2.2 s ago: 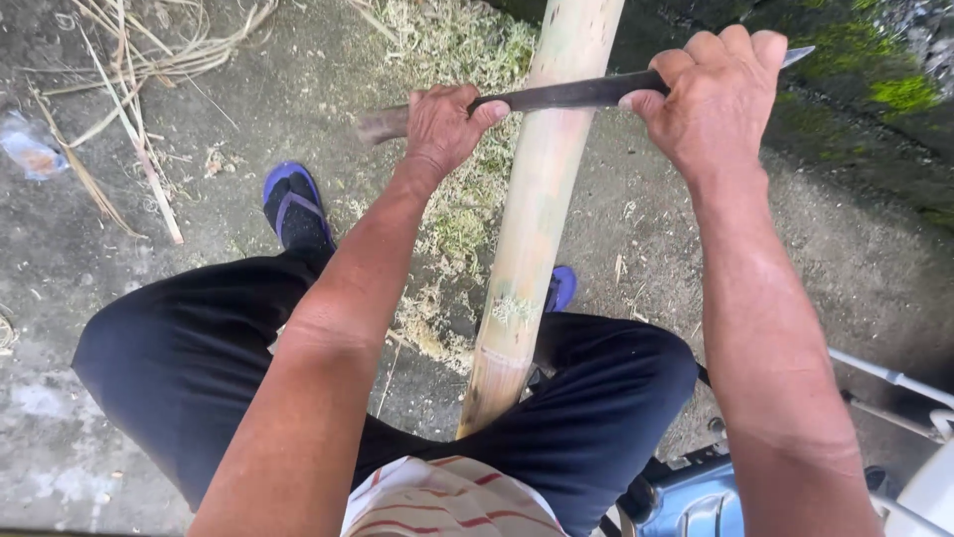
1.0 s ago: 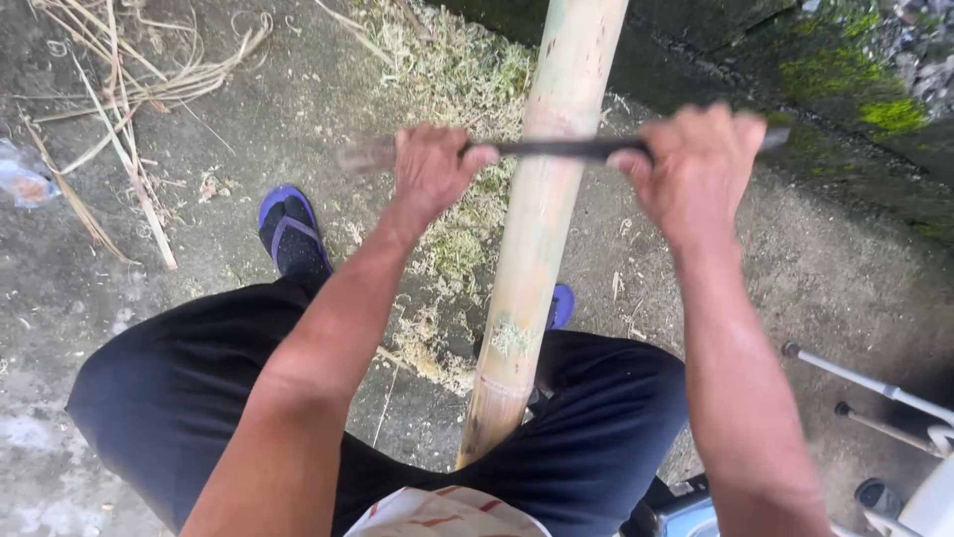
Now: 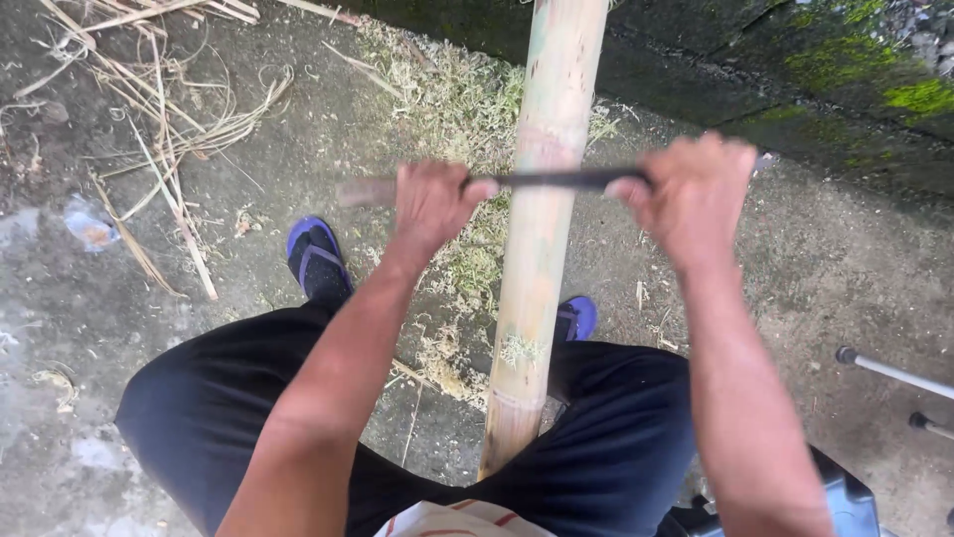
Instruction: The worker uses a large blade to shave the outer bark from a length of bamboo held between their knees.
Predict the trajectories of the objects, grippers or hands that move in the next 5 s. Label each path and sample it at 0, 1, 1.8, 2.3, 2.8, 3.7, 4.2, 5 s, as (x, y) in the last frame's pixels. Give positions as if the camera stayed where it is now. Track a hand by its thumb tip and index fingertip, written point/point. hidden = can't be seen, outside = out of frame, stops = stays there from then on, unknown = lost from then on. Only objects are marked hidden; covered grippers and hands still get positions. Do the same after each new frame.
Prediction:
machete with wooden handle: (549, 179) (379, 205) (390, 211) (371, 211) (393, 222) (525, 207) (502, 228) (512, 190)
thick pale bamboo pole: (540, 216) (540, 216) (542, 168) (541, 196) stops
left hand: (497, 186)/(461, 202) (389, 263)/(391, 287) (404, 270)/(398, 287) (390, 273)/(386, 289) (410, 286)/(398, 301) (489, 227)/(462, 247) (434, 244)/(422, 208) (447, 163)/(425, 162)
right hand: (601, 180)/(639, 174) (480, 325)/(485, 296) (517, 208)/(589, 171) (452, 282)/(456, 255) (484, 331)/(491, 339) (610, 208)/(644, 143) (637, 232)/(629, 207) (670, 169)/(656, 154)

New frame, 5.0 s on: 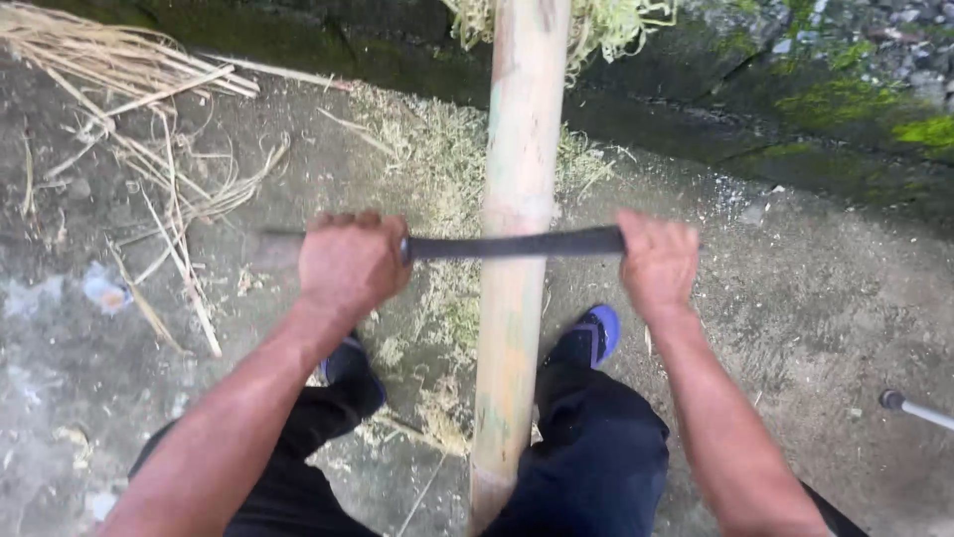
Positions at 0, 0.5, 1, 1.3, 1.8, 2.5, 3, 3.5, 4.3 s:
machete with wooden handle: (477, 248) (504, 229) (504, 248) (500, 235) (485, 216) (481, 147) (482, 138) (485, 163) (477, 276)
left hand: (405, 229)/(382, 229) (414, 229)/(397, 210) (431, 234)/(411, 221) (417, 225)/(398, 241) (388, 226)/(385, 233) (430, 177)/(390, 186) (436, 160)/(402, 173) (428, 203)/(397, 210) (426, 284)/(406, 284)
right hand: (642, 213)/(625, 198) (639, 186)/(623, 166) (629, 135)/(616, 128) (605, 175)/(598, 165) (608, 187)/(599, 180) (590, 178)/(619, 170) (607, 170)/(629, 157) (590, 199)/(611, 185) (573, 284)/(600, 268)

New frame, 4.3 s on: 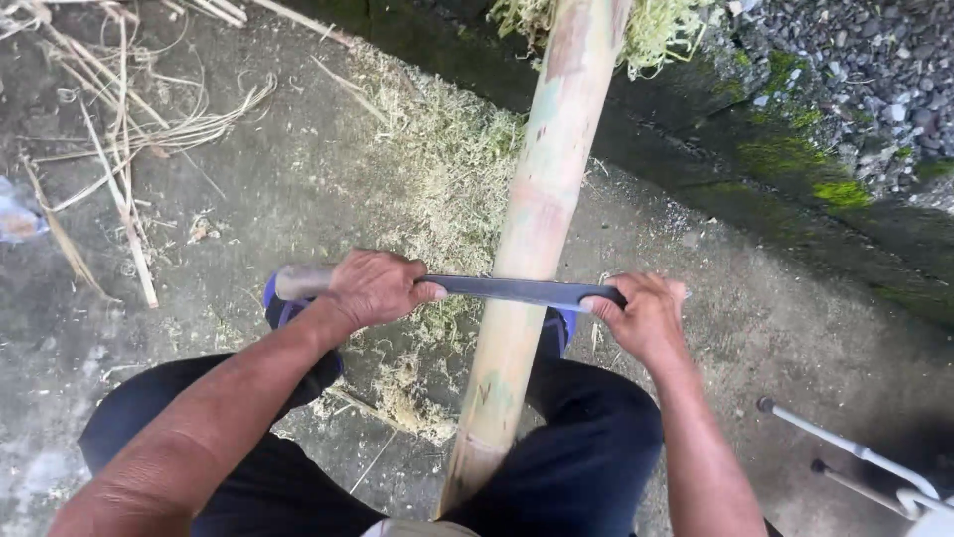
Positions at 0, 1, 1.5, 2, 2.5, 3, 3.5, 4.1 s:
machete with wooden handle: (489, 288) (492, 327) (221, 161) (244, 170) (263, 218) (450, 224) (478, 295) (488, 229)
thick pale bamboo pole: (534, 231) (534, 231) (498, 230) (457, 225) (475, 250) (508, 267) (502, 258) (502, 258)
left hand: (443, 291)/(412, 288) (452, 344)/(408, 351) (214, 194)/(263, 241) (225, 252)/(249, 288) (290, 285)/(268, 288) (392, 318)/(391, 274) (421, 309)/(404, 296) (409, 207)/(406, 215)
right hand: (581, 306)/(602, 293) (606, 336)/(624, 310) (489, 202)/(503, 176) (482, 213)/(443, 186) (470, 264)/(472, 234) (496, 324)/(515, 300) (582, 288)/(587, 269) (576, 250)/(605, 208)

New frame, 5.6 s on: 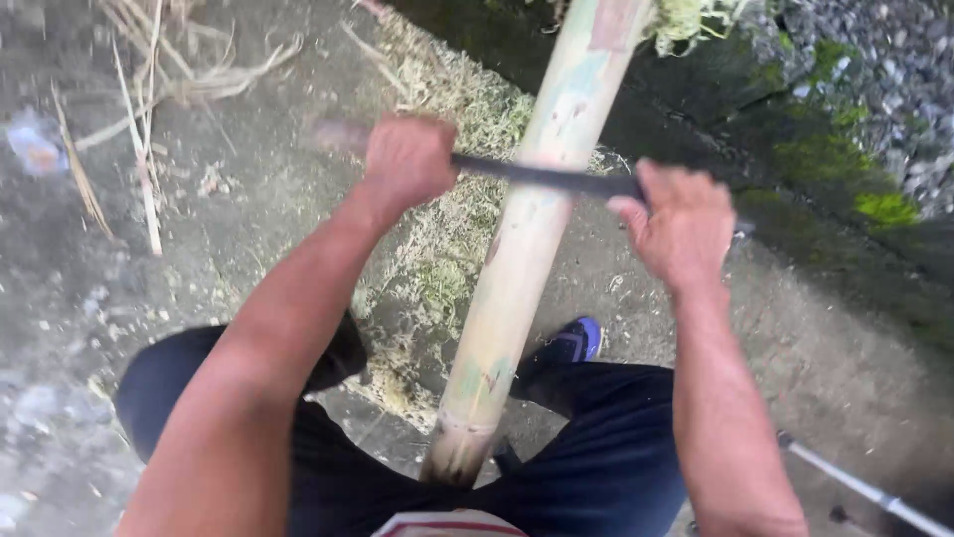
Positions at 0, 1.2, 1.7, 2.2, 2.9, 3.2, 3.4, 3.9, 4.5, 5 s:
machete with wooden handle: (529, 175) (537, 187) (522, 155) (524, 229) (517, 199) (515, 186) (490, 278) (511, 210) (532, 247) (514, 256)
left hand: (443, 154)/(436, 162) (536, 149)/(518, 152) (479, 132)/(485, 124) (477, 254)/(455, 248) (465, 208)/(452, 205) (487, 190)/(462, 198) (462, 282)/(423, 291) (489, 210)/(449, 210) (466, 260)/(430, 261) (458, 265)/(423, 263)
right hand: (610, 201)/(649, 164) (590, 240)/(595, 212) (615, 210)/(634, 185) (613, 241)/(631, 232) (600, 222)/(630, 213) (605, 214)/(627, 209) (571, 310)/(593, 301) (586, 235)/(617, 228) (587, 281)/(620, 263) (570, 279)/(606, 272)

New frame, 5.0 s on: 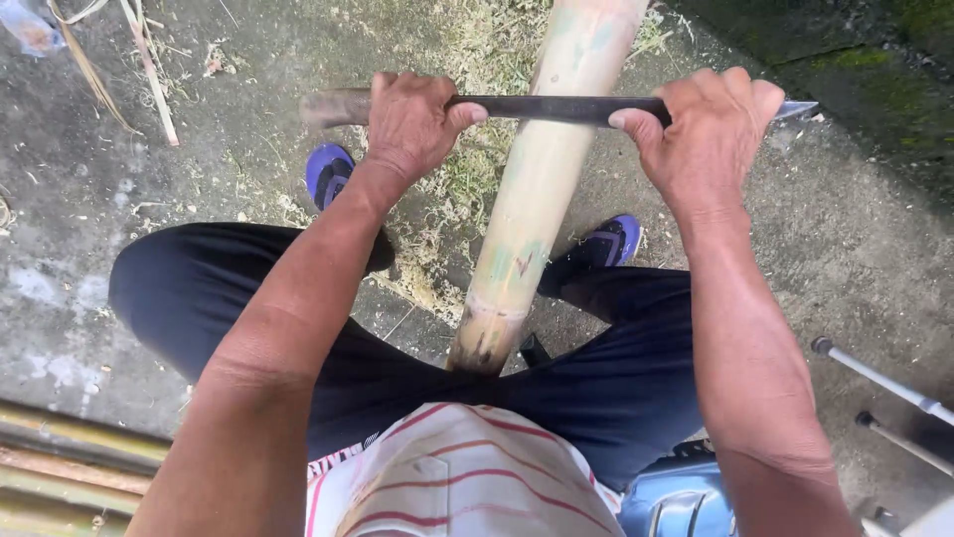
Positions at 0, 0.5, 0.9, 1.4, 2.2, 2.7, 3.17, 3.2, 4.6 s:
machete with wooden handle: (549, 107) (537, 132) (515, 238) (520, 230) (539, 139) (517, 249) (521, 148) (509, 175) (521, 220)
left hand: (483, 121)/(444, 125) (482, 140)/(441, 150) (467, 243)/(429, 238) (479, 233)/(438, 232) (510, 137)/(455, 152) (485, 252)/(442, 246) (504, 160)/(470, 165) (495, 181)/(466, 186) (474, 226)/(435, 226)
right hand: (616, 131)/(660, 123) (611, 148)/(657, 149) (578, 257)/(613, 248) (590, 246)/(629, 243) (629, 165)/(668, 165) (606, 269)/(626, 249) (625, 170)/(639, 170) (618, 190)/(631, 190) (600, 240)/(627, 230)

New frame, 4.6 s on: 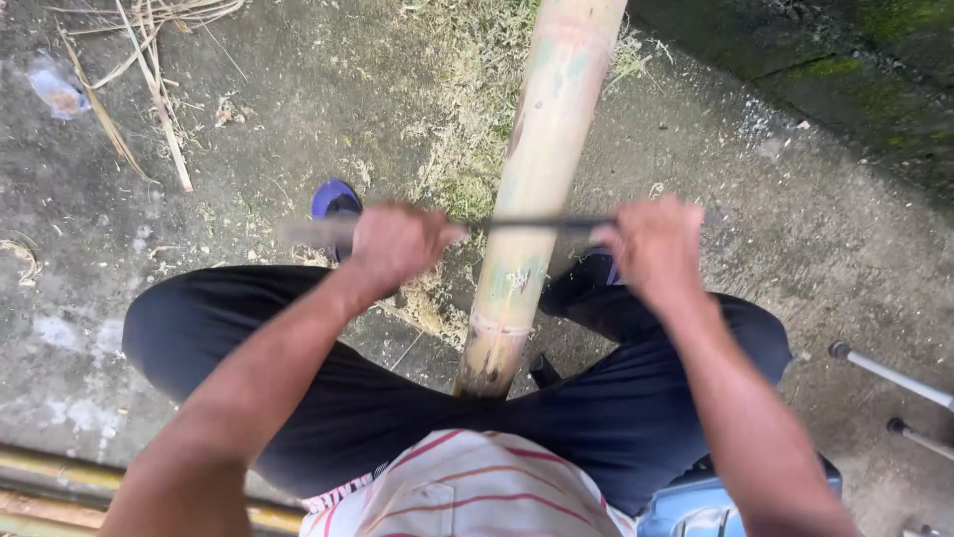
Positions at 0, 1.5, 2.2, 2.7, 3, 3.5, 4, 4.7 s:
machete with wooden handle: (507, 222) outside (312, 44) outside (377, 18) (444, 60) (533, 131) (528, 137)
thick pale bamboo pole: (540, 172) (540, 172) (554, 15) (543, 41) (547, 78) (559, 163) (622, 141) (622, 141)
left hand: (461, 232)/(425, 236) (416, 57)/(413, 94) (337, 171)/(338, 203) (346, 119)/(341, 159) (389, 125)/(378, 162) (447, 127)/(425, 159) (488, 160)/(449, 170) (496, 154)/(451, 152)
right hand: (586, 235)/(613, 223) (620, 144)/(678, 89) (509, 166)/(526, 133) (544, 20)/outside (551, 27)/outside (551, 147)/(580, 128) (598, 176)/(615, 152) (605, 160)/(614, 135)

